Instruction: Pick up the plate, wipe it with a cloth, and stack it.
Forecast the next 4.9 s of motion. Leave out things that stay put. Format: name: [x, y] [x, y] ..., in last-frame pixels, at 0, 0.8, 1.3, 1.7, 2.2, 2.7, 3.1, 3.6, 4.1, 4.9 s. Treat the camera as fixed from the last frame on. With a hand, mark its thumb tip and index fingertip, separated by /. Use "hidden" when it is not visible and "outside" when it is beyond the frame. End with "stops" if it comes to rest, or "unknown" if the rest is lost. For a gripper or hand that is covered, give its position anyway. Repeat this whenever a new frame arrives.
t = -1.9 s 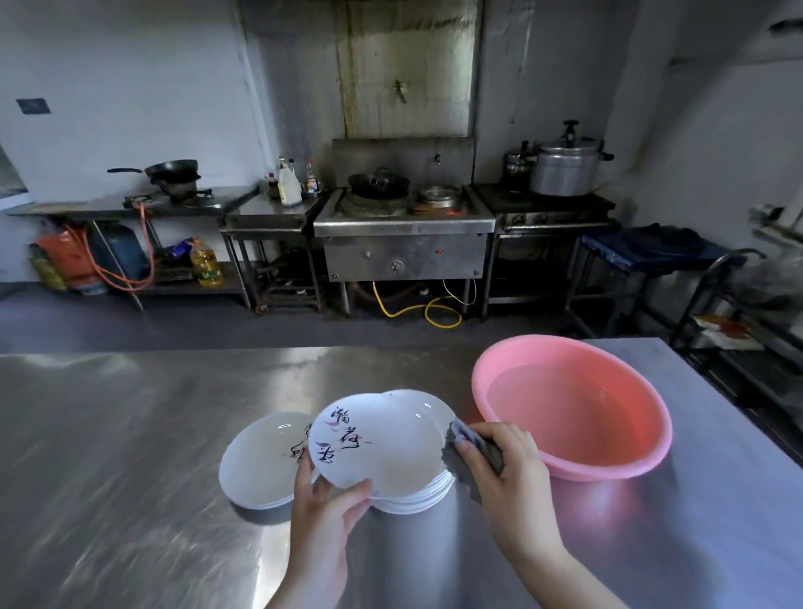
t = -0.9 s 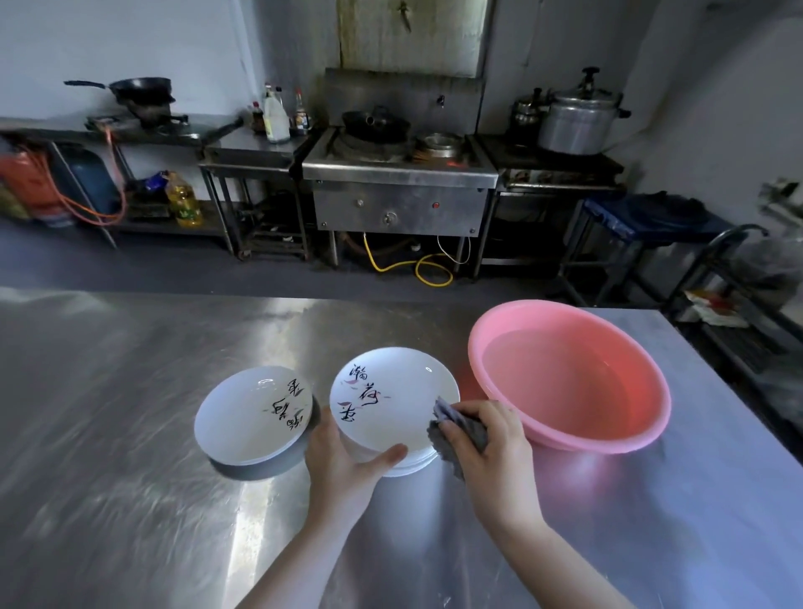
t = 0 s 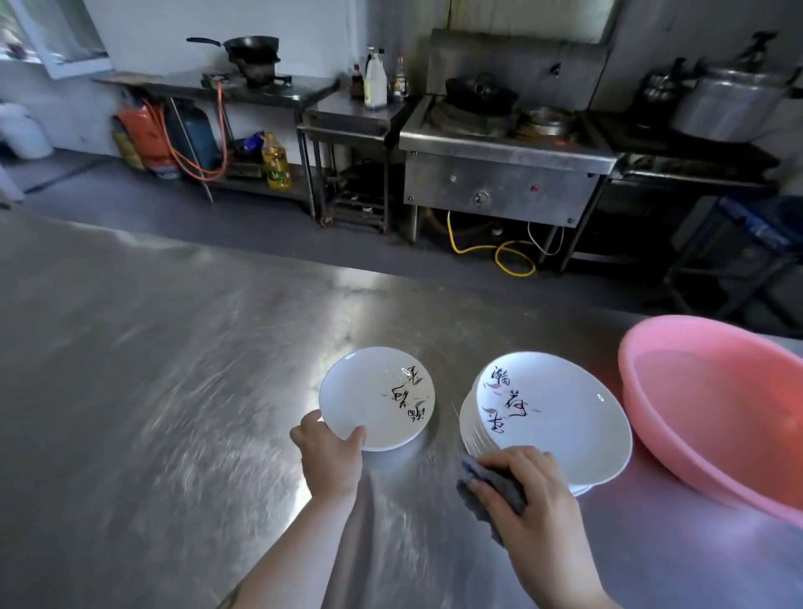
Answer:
white plate with calligraphy: [376, 398] [376, 404] outside outside outside outside outside outside outside outside
gray wiping cloth: [491, 492] [494, 514] outside outside outside outside outside outside outside outside
left hand: [363, 432]/[323, 416] [344, 439]/[322, 405] outside outside outside outside outside outside outside outside
right hand: [469, 485]/[474, 475] [474, 507]/[480, 502] outside outside outside outside outside outside outside outside

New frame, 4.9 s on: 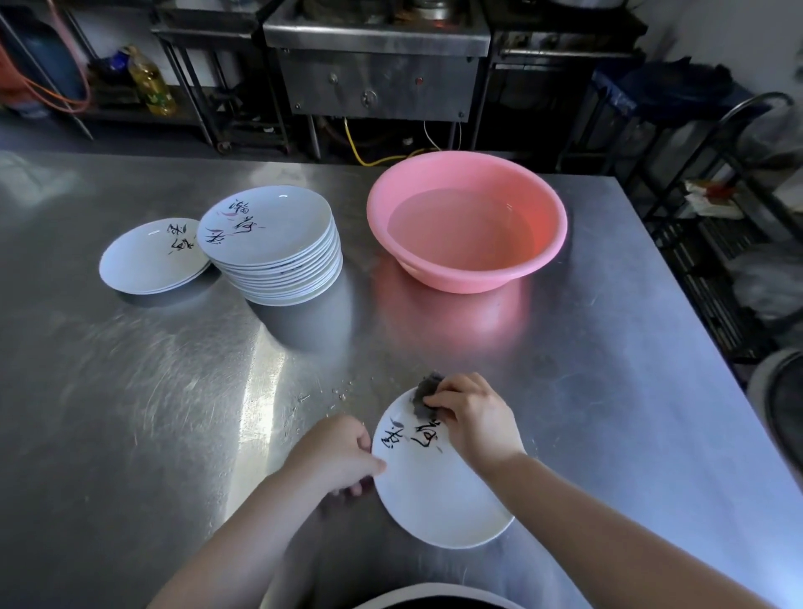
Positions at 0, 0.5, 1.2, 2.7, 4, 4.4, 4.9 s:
white plate with calligraphy: [445, 466] [449, 461] [442, 455] [420, 422] [432, 408] [413, 380] [406, 370]
gray wiping cloth: [428, 398] [433, 394] [423, 393] [432, 446] [470, 388] [487, 358] [485, 343]
left hand: [379, 460]/[366, 461] [385, 451]/[370, 455] [392, 404]/[381, 411] [366, 436]/[365, 408] [409, 437]/[406, 423] [403, 371]/[370, 387] [391, 373]/[368, 302]
right hand: [445, 413]/[424, 406] [454, 408]/[432, 403] [439, 404]/[420, 397] [450, 460]/[426, 450] [461, 378]/[446, 363] [475, 337]/[464, 319] [472, 321]/[462, 293]

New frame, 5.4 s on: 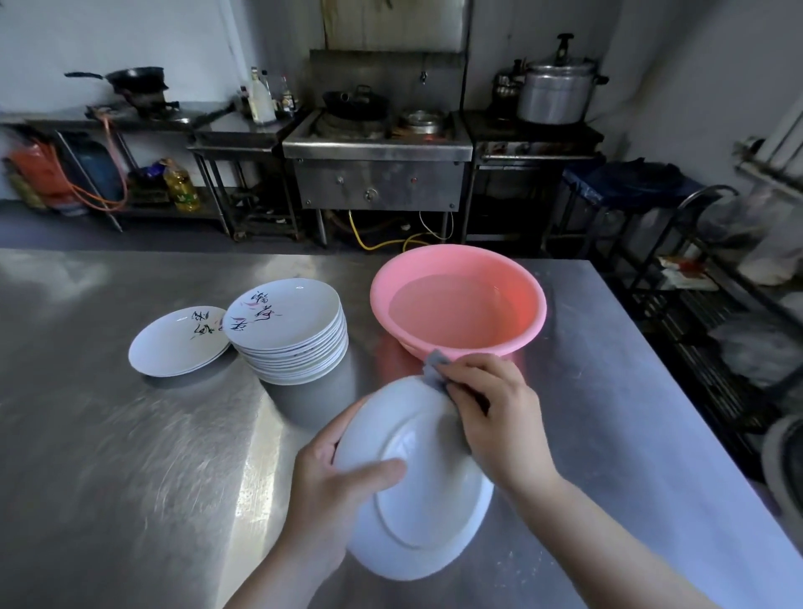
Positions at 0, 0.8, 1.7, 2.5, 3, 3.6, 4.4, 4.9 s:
white plate with calligraphy: [415, 477] [409, 438] [399, 430] [402, 369] [425, 353] [435, 362] [391, 282] [429, 362]
gray wiping cloth: [442, 374] [377, 436] [444, 360] [417, 383] [527, 303] [491, 242] [442, 295] [418, 279]
left hand: [404, 476]/[397, 398] [363, 407]/[369, 387] [375, 406]/[358, 362] [376, 374]/[381, 356] [388, 351]/[373, 296] [430, 351]/[430, 276] [341, 290]/[363, 253] [395, 363]/[393, 309]
right hand: [456, 389]/[437, 371] [406, 451]/[374, 443] [452, 367]/[432, 354] [430, 405]/[414, 384] [504, 282]/[494, 255] [484, 249]/[449, 211] [449, 326]/[424, 298] [424, 309]/[404, 280]

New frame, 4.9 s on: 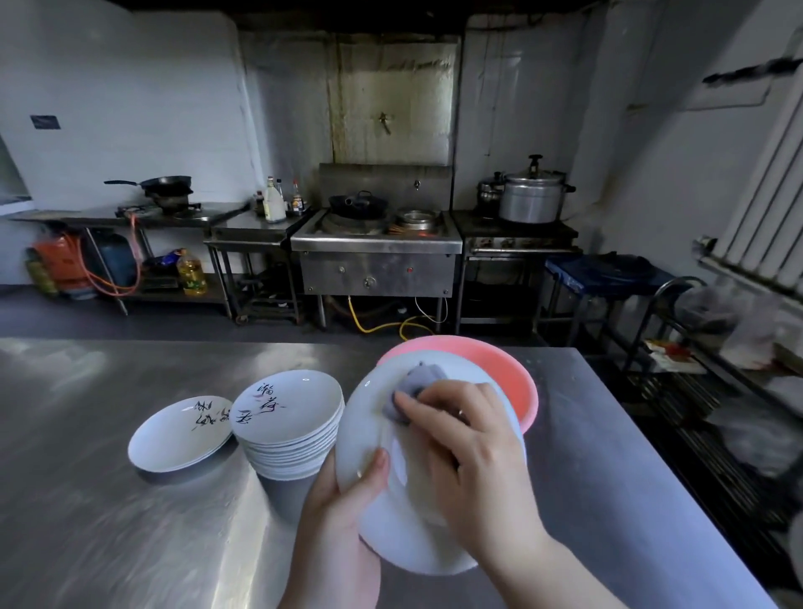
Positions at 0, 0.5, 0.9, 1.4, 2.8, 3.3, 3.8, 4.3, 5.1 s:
white plate with calligraphy: [428, 462] [410, 499] [407, 530] [403, 482] [234, 420] [260, 412] [285, 401] stops
gray wiping cloth: [417, 387] [475, 433] [492, 525] [492, 514] [280, 455] [284, 462] [276, 460] [212, 476] [196, 484]
left hand: [398, 465]/[395, 412] [375, 511]/[387, 454] [398, 545]/[402, 529] [422, 505]/[378, 440] [209, 447]/[175, 399] [243, 455]/[216, 388] [274, 431]/[249, 392] [149, 477]/[133, 466] [140, 458]/[130, 440]
right hand: [422, 414]/[405, 387] [471, 426]/[453, 399] [454, 491]/[435, 478] [468, 481]/[460, 484] [279, 423]/[276, 401] [289, 433]/[283, 412] [278, 430]/[275, 413] [214, 461]/[209, 437] [198, 468]/[195, 447]

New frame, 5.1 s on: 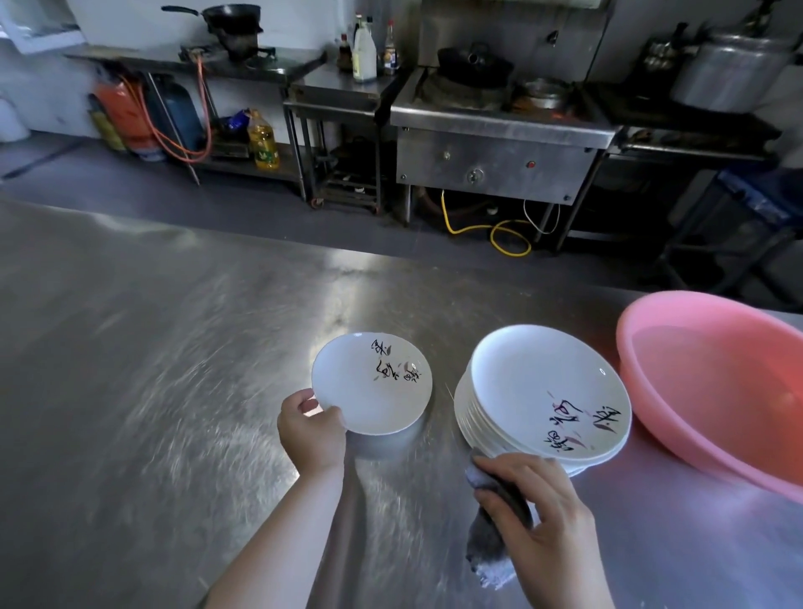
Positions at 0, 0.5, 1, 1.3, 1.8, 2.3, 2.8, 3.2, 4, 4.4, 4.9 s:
white plate with calligraphy: [371, 383] [378, 465] outside outside outside outside outside outside outside outside outside
gray wiping cloth: [493, 527] [596, 599] outside outside outside outside outside outside outside outside outside
left hand: [334, 416]/[319, 392] [332, 506]/[310, 472] outside outside outside outside outside outside outside outside outside
right hand: [475, 492]/[476, 467] [577, 556]/[575, 519] outside outside outside outside outside outside outside outside outside

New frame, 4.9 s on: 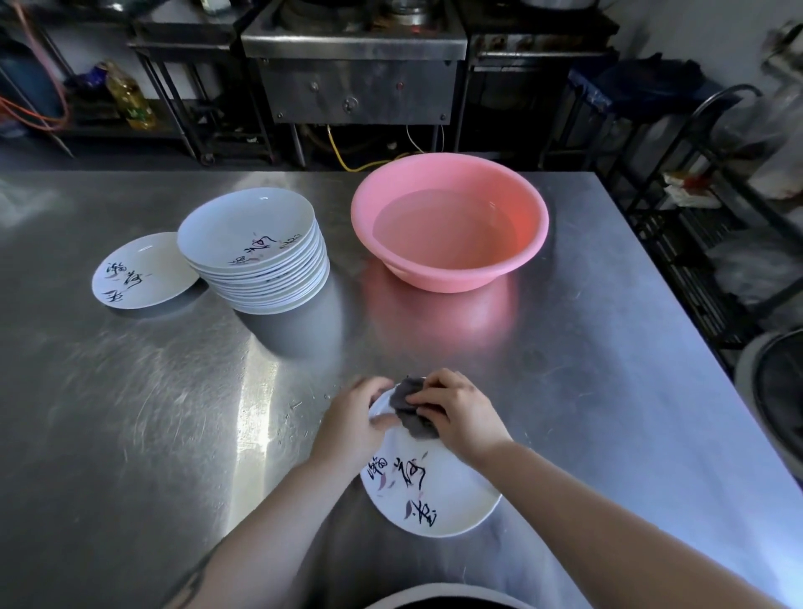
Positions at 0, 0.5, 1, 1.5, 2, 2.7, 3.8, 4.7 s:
white plate with calligraphy: [430, 460] [436, 454] [431, 454] [417, 441] [410, 437] [411, 424] [404, 370] [406, 381]
gray wiping cloth: [413, 408] [406, 404] [411, 402] [446, 440] [435, 454] [447, 427] [473, 332] [446, 302]
left hand: [395, 416]/[394, 387] [389, 428]/[385, 396] [385, 425]/[376, 383] [363, 424]/[368, 392] [361, 444]/[346, 398] [394, 478]/[395, 442] [400, 381]/[383, 345] [377, 382]/[355, 320]
right hand: [420, 401]/[407, 396] [415, 397]/[401, 393] [418, 397]/[404, 395] [456, 436]/[437, 427] [442, 448]/[424, 442] [456, 421]/[441, 411] [471, 311]/[465, 291] [453, 332]/[440, 309]

